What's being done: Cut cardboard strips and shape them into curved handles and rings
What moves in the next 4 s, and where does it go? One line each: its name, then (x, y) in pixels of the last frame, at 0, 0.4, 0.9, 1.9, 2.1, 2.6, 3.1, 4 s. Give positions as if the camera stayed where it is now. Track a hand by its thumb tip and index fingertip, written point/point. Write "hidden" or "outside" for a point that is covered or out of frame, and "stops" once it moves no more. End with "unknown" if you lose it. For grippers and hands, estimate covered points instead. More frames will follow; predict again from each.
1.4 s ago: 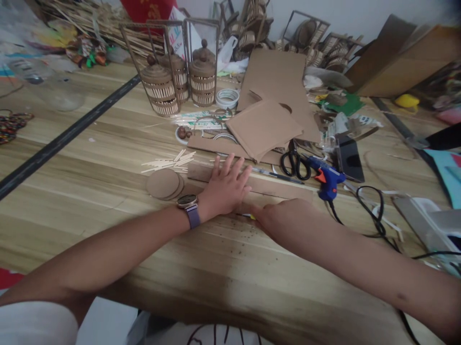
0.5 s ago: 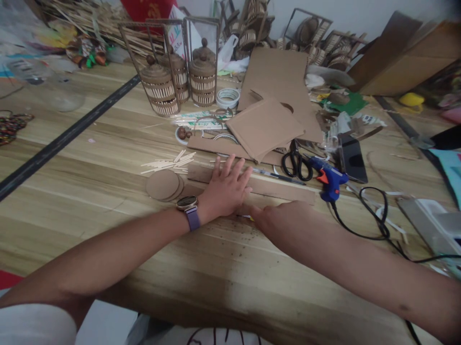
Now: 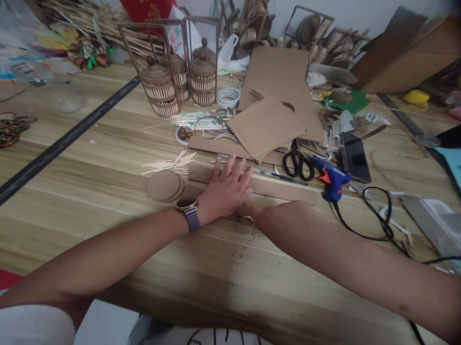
yellow and black utility knife: (251, 218) (255, 221) (258, 222) (263, 225) (267, 226) (270, 228) (274, 229) (284, 235)
right hand: (274, 218)/(258, 219) (279, 221)/(261, 221) (280, 220)/(263, 222) (283, 225)/(267, 223) (285, 226)/(266, 222) (291, 228)/(271, 225) (290, 230)/(273, 226) (301, 233)/(282, 229)

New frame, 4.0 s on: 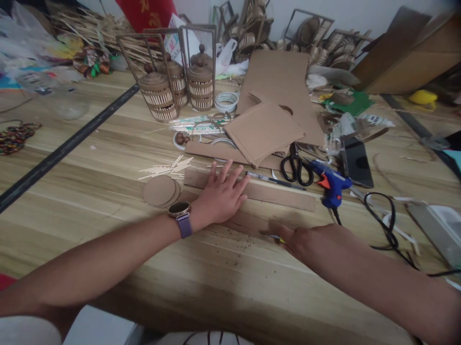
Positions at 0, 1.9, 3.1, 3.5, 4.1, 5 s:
yellow and black utility knife: (282, 241) hidden (324, 258) hidden hidden (289, 234)

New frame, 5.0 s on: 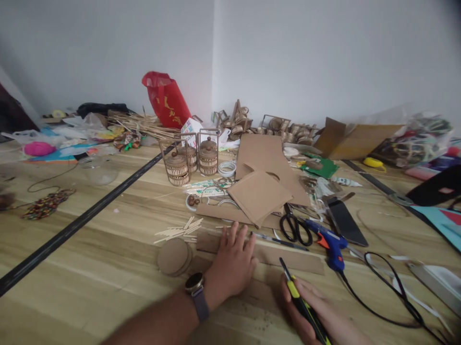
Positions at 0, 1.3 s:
yellow and black utility knife: (303, 305) (272, 302)
right hand: (288, 275)/(280, 295) (271, 305)/(272, 303)

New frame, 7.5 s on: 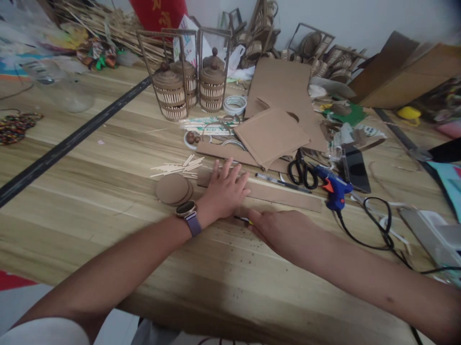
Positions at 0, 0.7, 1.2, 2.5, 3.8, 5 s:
yellow and black utility knife: (250, 223) (249, 222) (255, 226) (298, 247) (307, 242) (276, 229)
left hand: (248, 190)/(247, 174) (248, 192)/(249, 178) (249, 193)/(249, 179) (249, 193)/(250, 179) (247, 212)/(247, 212) (262, 188)/(260, 170)
right hand: (256, 224)/(252, 222) (274, 223)/(248, 220) (279, 228)/(259, 225) (304, 250)/(300, 246) (293, 260)/(286, 226) (277, 234)/(278, 235)

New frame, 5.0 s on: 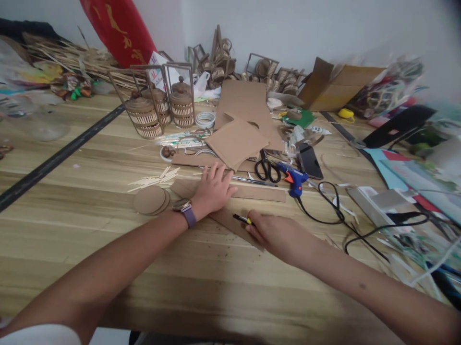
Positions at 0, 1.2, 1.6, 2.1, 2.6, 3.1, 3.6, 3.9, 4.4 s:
yellow and black utility knife: (249, 221) (250, 224) (257, 229) (266, 235) (272, 241) (290, 254) (257, 225) (240, 218) (239, 217)
right hand: (249, 225)/(251, 227) (259, 229)/(253, 227) (274, 235)/(263, 234) (287, 242)/(270, 238) (291, 246)/(273, 238) (303, 260)/(290, 251) (258, 230)/(261, 230) (241, 220)/(244, 221) (241, 220)/(244, 221)

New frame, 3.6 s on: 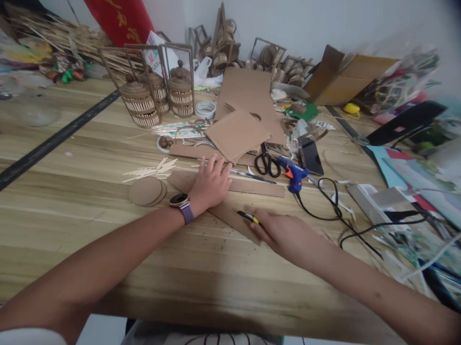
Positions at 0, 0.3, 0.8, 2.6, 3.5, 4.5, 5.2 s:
yellow and black utility knife: (254, 219) (238, 211) (236, 211) (283, 245) (278, 257) (225, 228) (271, 252)
long brown cardboard strip: (221, 211) (219, 210) (218, 211) (221, 212) (222, 234) (213, 232) (226, 237)
left hand: (230, 179)/(230, 164) (230, 179)/(231, 164) (231, 180)/(232, 165) (229, 179)/(229, 166) (216, 194)/(219, 178) (220, 197)/(222, 180) (218, 197)/(222, 182)
right hand: (255, 224)/(258, 224) (238, 214)/(242, 215) (239, 214)/(241, 215) (295, 247)/(292, 248) (281, 262)/(274, 256) (237, 233)/(233, 232) (288, 257)/(278, 251)

